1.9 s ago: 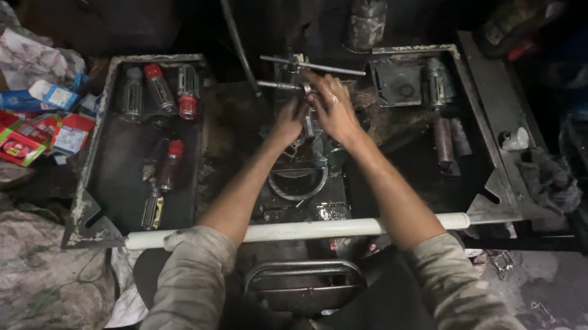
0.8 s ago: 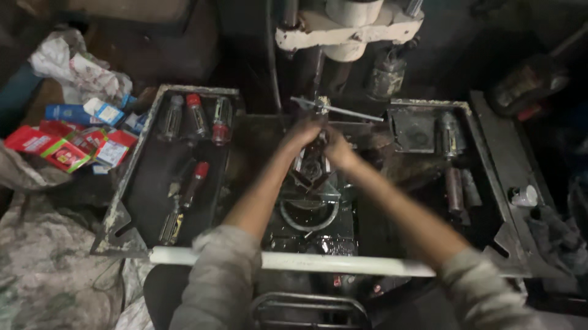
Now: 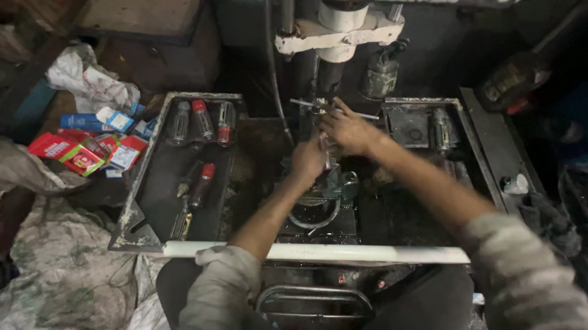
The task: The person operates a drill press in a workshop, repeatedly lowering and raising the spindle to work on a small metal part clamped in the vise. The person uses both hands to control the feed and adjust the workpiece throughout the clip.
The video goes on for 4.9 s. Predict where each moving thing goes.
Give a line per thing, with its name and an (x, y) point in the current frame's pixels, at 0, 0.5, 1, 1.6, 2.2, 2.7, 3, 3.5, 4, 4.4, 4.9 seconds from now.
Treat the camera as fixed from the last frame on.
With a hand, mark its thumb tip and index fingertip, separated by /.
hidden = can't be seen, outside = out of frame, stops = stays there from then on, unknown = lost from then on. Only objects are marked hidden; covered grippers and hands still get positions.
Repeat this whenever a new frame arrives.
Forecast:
T-handle socket wrench: (325, 147) (320, 136) (318, 141) (312, 151) (312, 142) (315, 147) (323, 137) (310, 158) (319, 149) (320, 147) (310, 150)
left hand: (324, 138)/(318, 126) (321, 128)/(324, 119) (322, 124)/(322, 117) (314, 129)/(314, 123) (312, 143)/(312, 142) (323, 131)/(313, 121) (338, 139)/(334, 138) (305, 142)/(313, 140) (315, 154)/(311, 146) (315, 119)/(305, 111) (314, 139)/(317, 143)
right hand: (332, 147)/(316, 122) (331, 151)/(333, 129) (311, 149)/(302, 131) (308, 150)/(311, 132) (318, 152)/(319, 127) (314, 161)/(299, 147) (305, 145)/(315, 124) (316, 172)/(309, 154) (315, 157)/(310, 137) (316, 161)/(327, 139) (342, 150)/(335, 157)

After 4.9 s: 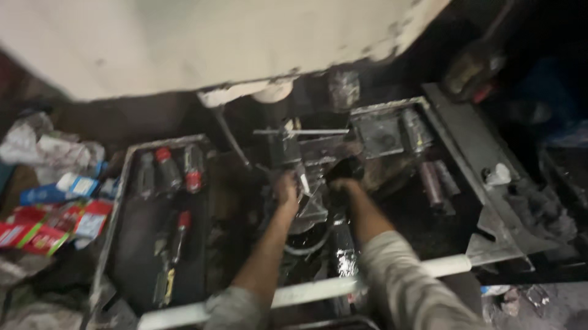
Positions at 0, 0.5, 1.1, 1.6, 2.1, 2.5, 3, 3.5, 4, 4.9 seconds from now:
T-handle socket wrench: (287, 179) (290, 175) (309, 180) (312, 166) (304, 162) (190, 252) (191, 269) stops
metal bolt with round washer: hidden hidden hidden hidden (344, 172) (382, 134) (382, 132) stops
left hand: (292, 163)/(296, 165) (290, 165)/(290, 167) (297, 181)/(298, 180) (301, 179)/(301, 178) (300, 162)/(300, 160) (180, 194)/(188, 200) (175, 195)/(163, 196) (187, 157)/(166, 154) (208, 160)/(183, 161) (197, 152)/(199, 169)
right hand: (324, 168)/(317, 176) (314, 168)/(311, 179) (303, 184)/(302, 191) (305, 187)/(306, 191) (344, 171)/(339, 167) (373, 127)/(395, 106) (373, 123)/(386, 100) (354, 137)/(364, 103) (354, 145)/(351, 119) (343, 154)/(336, 137)

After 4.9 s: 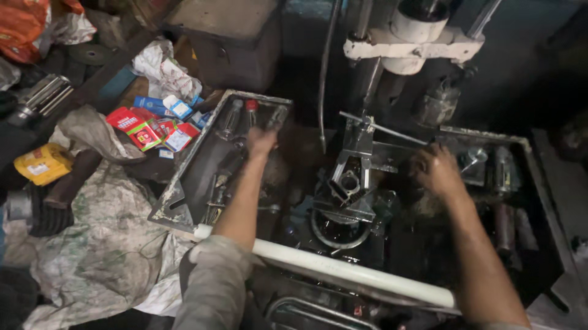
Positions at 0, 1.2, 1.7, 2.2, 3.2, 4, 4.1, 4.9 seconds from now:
red-capped metal honing head: (275, 124) (316, 132) (328, 138) (346, 184) (350, 178) (355, 179) (356, 176) (353, 181)
left hand: (283, 120)/(277, 137) (316, 131)/(314, 124) (335, 155)/(329, 136) (351, 196)/(347, 170) (361, 182)/(359, 164) (363, 189)/(358, 167) (362, 188)/(359, 164) (359, 193)/(354, 174)
right hand: (416, 173)/(416, 155) (408, 176)/(404, 164) (406, 179)/(398, 168) (395, 178)/(392, 166) (373, 183)/(370, 171) (485, 190)/(472, 191) (482, 187)/(470, 192) (475, 187)/(480, 201)

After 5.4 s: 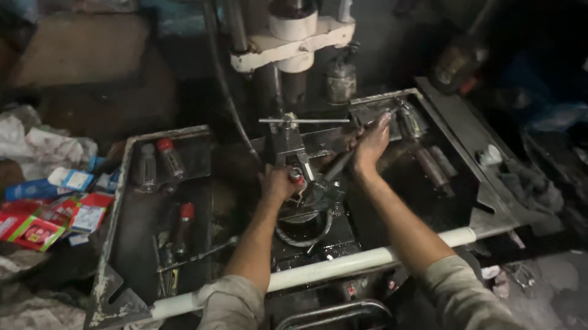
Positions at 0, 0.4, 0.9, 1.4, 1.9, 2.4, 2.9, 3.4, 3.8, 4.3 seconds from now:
dark steel drive shaft: (354, 148) (312, 139) (301, 138) (295, 137) (297, 132) (294, 136) stops
left hand: (305, 183)/(294, 169) (306, 187)/(297, 177) (305, 185)/(297, 175) (306, 185)/(297, 176) (311, 172)/(299, 174) (310, 168)/(290, 176) (307, 189)/(295, 157) (313, 185)/(304, 163) (311, 185)/(300, 163) (307, 188)/(293, 164)
right hand: (389, 112)/(369, 116) (329, 100)/(325, 99) (298, 129)/(303, 134) (281, 131)/(293, 131) (285, 118)/(289, 119) (313, 175)/(306, 163) (314, 180)/(310, 170) (307, 183)/(303, 177) (292, 178)/(296, 170) (290, 179)/(293, 170)

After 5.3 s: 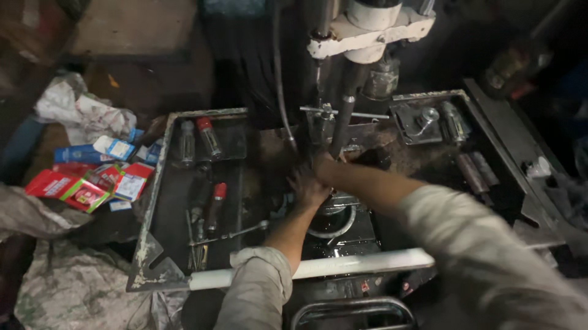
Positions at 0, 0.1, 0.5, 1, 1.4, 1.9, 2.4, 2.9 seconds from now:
left hand: (338, 183)/(308, 156) (337, 180)/(312, 154) (338, 183)/(305, 153) (335, 189)/(316, 154) (341, 175)/(335, 158) (341, 184)/(334, 159) (339, 185)/(316, 160) (300, 136)/(285, 121)
right hand: (325, 176)/(317, 167) (325, 175)/(319, 167) (331, 177)/(327, 168) (326, 174)/(316, 166) (340, 192)/(330, 183) outside outside (587, 199)/(566, 204)

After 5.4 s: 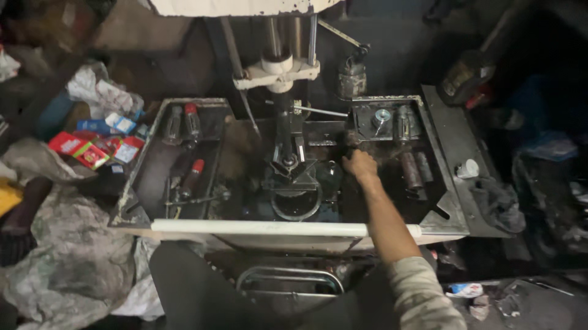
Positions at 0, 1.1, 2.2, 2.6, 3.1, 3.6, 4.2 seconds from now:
left hand: (138, 45)/(113, 3) (271, 163)/(265, 166) (271, 163)/(264, 163) (268, 165)/(262, 162) (280, 168)/(274, 148) (278, 178)/(272, 175) (277, 180)/(270, 176)
right hand: (338, 156)/(347, 154) (336, 171)/(332, 153) (325, 150)/(332, 141) (328, 178)/(320, 168) (307, 180)/(307, 181) stops

